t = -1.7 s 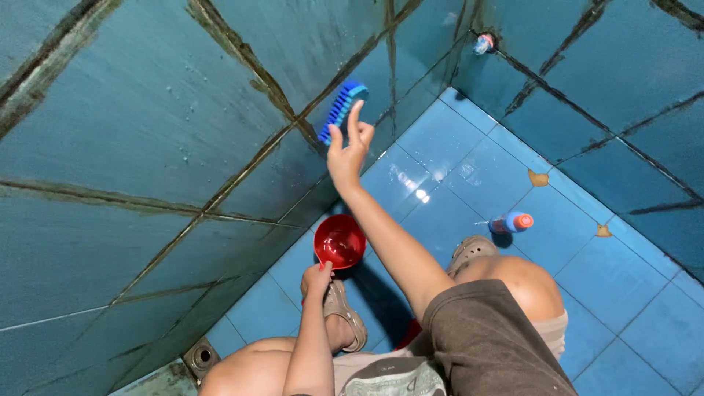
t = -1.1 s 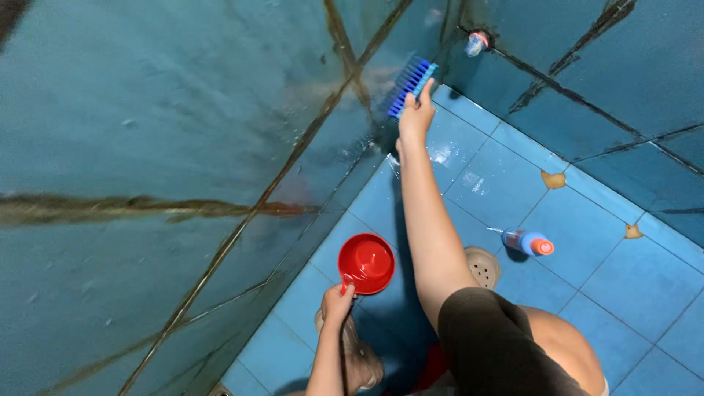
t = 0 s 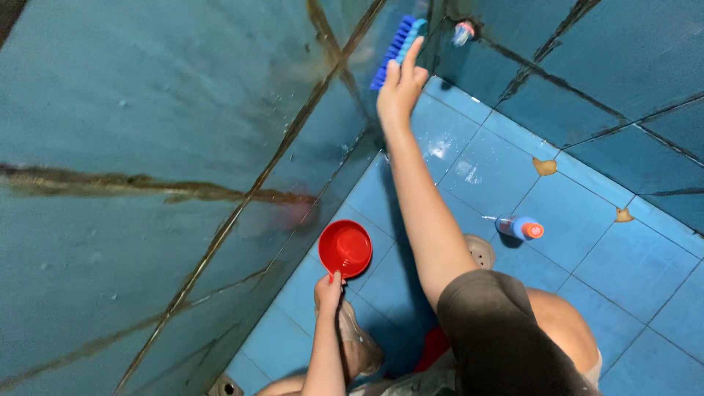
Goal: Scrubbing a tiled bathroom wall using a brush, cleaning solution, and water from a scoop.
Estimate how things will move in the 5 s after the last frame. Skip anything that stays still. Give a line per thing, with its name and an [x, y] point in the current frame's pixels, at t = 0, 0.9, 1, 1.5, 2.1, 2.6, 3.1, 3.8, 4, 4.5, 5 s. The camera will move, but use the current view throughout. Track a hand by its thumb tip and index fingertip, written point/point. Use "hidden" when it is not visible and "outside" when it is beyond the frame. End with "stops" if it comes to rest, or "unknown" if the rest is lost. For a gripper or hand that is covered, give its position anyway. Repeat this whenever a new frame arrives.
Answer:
blue scrub brush: [399, 52] [385, 59] [385, 84] [346, 146] [315, 186] [318, 170] [283, 200] [290, 193] [252, 257] [270, 247] [289, 224]
red water scoop: [345, 249] [345, 251] [346, 253] [337, 260] [331, 267] [341, 266] [347, 270] [346, 274] [345, 277] stops
left hand: [337, 271]/[343, 280] [338, 271]/[343, 282] [338, 274]/[343, 283] [331, 283]/[336, 295] [330, 292]/[337, 299] [337, 292]/[345, 303] [339, 295]/[345, 305] [338, 297]/[344, 307] [339, 298]/[346, 309] [340, 297]/[346, 308] [343, 302]/[348, 312]
right hand: [392, 71]/[420, 50] [379, 73]/[407, 50] [375, 94]/[402, 74] [337, 148]/[361, 129] [308, 198]/[344, 165] [313, 194]/[333, 164] [298, 217]/[287, 210] [296, 213]/[284, 210] [272, 255]/[257, 260] [292, 244]/[279, 246] [310, 239]/[295, 225]

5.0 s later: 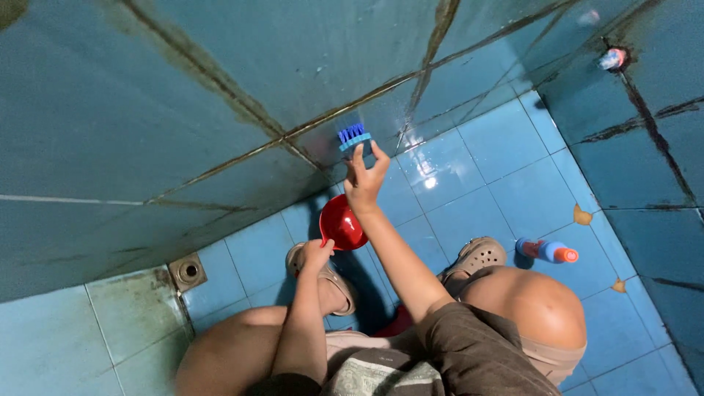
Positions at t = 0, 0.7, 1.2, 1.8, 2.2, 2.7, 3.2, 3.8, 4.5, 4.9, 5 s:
blue scrub brush: [354, 137] [463, 86] [469, 100] [424, 128] [431, 127] [439, 137] [441, 168] [414, 197] [464, 94] [431, 171] [424, 175]
red water scoop: [343, 223] [353, 224] [357, 224] [354, 224] [352, 225] [356, 221] [382, 178] [382, 171] [364, 199] [368, 194] [372, 191]
left hand: [332, 240]/[331, 251] [335, 239]/[333, 249] [339, 237]/[335, 249] [339, 238]/[337, 249] [337, 237]/[337, 240] [338, 230]/[339, 237] [363, 204]/[355, 198] [374, 203]/[365, 198] [350, 224]/[346, 227] [352, 220]/[349, 221] [355, 217]/[352, 216]
right hand: [358, 162]/[364, 139] [437, 103]/[486, 88] [449, 108]/[492, 99] [412, 130]/[451, 125] [414, 131]/[456, 124] [439, 139]/[461, 136] [450, 173]/[449, 165] [422, 188]/[416, 197] [442, 106]/[484, 93] [438, 166]/[436, 166] [433, 172]/[426, 175]

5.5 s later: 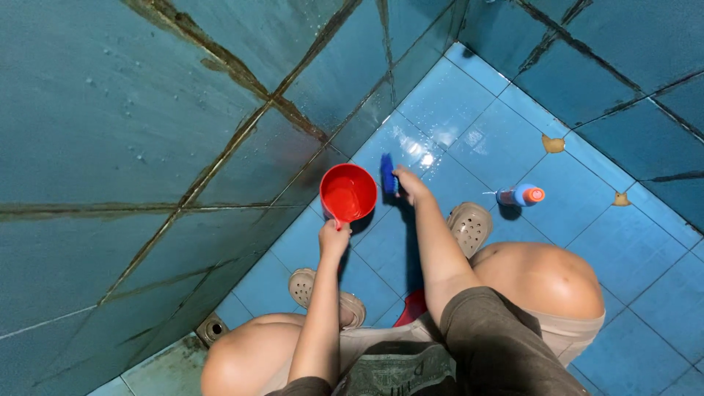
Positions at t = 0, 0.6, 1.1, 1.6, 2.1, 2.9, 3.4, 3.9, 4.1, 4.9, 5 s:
blue scrub brush: [388, 175] [383, 120] [367, 135] [361, 148] [365, 139] [372, 103] [366, 109] [353, 131] [361, 118] [368, 137] [376, 120]
red water scoop: [348, 192] [337, 215] [333, 214] [333, 217] [331, 214] [329, 212] [327, 215] [326, 213] [328, 215] [345, 218] [344, 220]
left hand: [346, 220]/[345, 227] [333, 236]/[338, 246] [332, 236]/[335, 244] [331, 239]/[333, 246] [330, 237]/[332, 245] [328, 235]/[331, 242] [324, 234]/[326, 244] [324, 234]/[326, 244] [326, 236]/[329, 244] [343, 240]/[344, 248] [341, 242]/[343, 251]
right hand: [392, 171]/[398, 167] [373, 134]/[401, 112] [364, 133]/[381, 126] [364, 142]/[370, 136] [369, 130]/[371, 127] [370, 107]/[387, 101] [361, 108]/[386, 102] [356, 125]/[366, 122] [363, 115]/[377, 108] [369, 130]/[373, 123] [374, 121]/[375, 115]

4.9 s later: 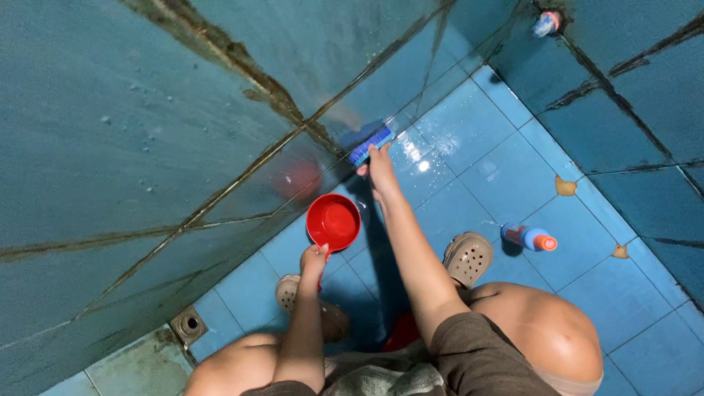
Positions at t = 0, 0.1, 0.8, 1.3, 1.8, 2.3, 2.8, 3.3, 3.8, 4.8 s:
blue scrub brush: [371, 146] [382, 131] [384, 133] [364, 161] [406, 160] [418, 97] [445, 80] [457, 71] [425, 107] [395, 136]
red water scoop: [332, 222] [331, 223] [330, 220] [328, 221] [330, 209] [335, 204] [335, 207] [331, 208] [325, 220] [312, 225]
left hand: [326, 244]/[326, 252] [325, 246]/[325, 256] [324, 243]/[325, 251] [323, 241]/[324, 247] [333, 230]/[335, 239] [331, 226]/[334, 233] [328, 228]/[330, 235] [321, 235]/[322, 246] [317, 244]/[318, 251] [301, 244]/[303, 248]
right hand: [374, 140]/[378, 133] [381, 132]/[382, 125] [377, 138]/[404, 131] [368, 157]/[375, 147] [413, 157]/[405, 159] [412, 106]/[433, 99] [442, 86]/[459, 81] [447, 85]/[463, 81] [424, 109]/[438, 106] [401, 130]/[411, 124]

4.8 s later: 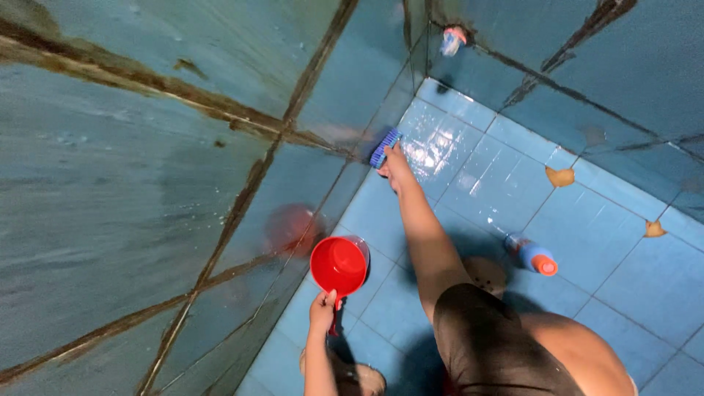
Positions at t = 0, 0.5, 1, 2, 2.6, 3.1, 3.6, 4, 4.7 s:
blue scrub brush: [385, 147] [381, 141] [360, 167] [364, 168] [364, 173] [364, 158] [369, 145] [365, 134] [408, 47]
right hand: [388, 140]/[397, 128] [385, 135]/[393, 123] [362, 162]/[377, 154] [362, 171]/[376, 162] [365, 164]/[378, 155] [365, 151]/[377, 140] [368, 142]/[383, 132] [363, 138]/[381, 124] [403, 58]/[422, 41]

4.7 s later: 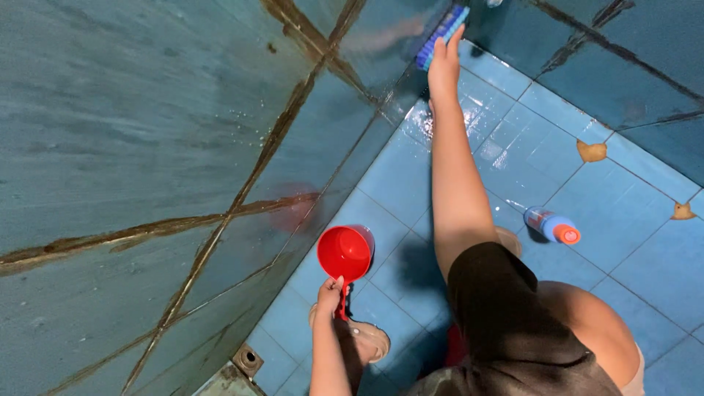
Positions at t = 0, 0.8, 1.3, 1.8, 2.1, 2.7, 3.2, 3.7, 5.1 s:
blue scrub brush: [442, 36] [442, 54] [441, 75] [391, 146] [390, 177] [380, 197] [367, 226] [353, 243] [373, 211]
red water scoop: [345, 253] [349, 262] [353, 271] [350, 269] [348, 294] [332, 317] [330, 338] [330, 345] [319, 353]
left hand: [342, 275]/[346, 279] [348, 285]/[352, 289] [349, 293]/[354, 296] [347, 296]/[352, 300] [344, 317]/[351, 322] [336, 346]/[345, 349] [340, 371]/[350, 374] [341, 376]/[352, 379] [333, 387]/[342, 388]
right hand: [436, 48]/[458, 31] [436, 59]/[458, 40] [434, 83]/[456, 65] [380, 163]/[407, 144] [382, 182]/[410, 162] [371, 210]/[399, 192] [365, 225]/[386, 209] [354, 240]/[372, 220] [365, 219]/[375, 206]

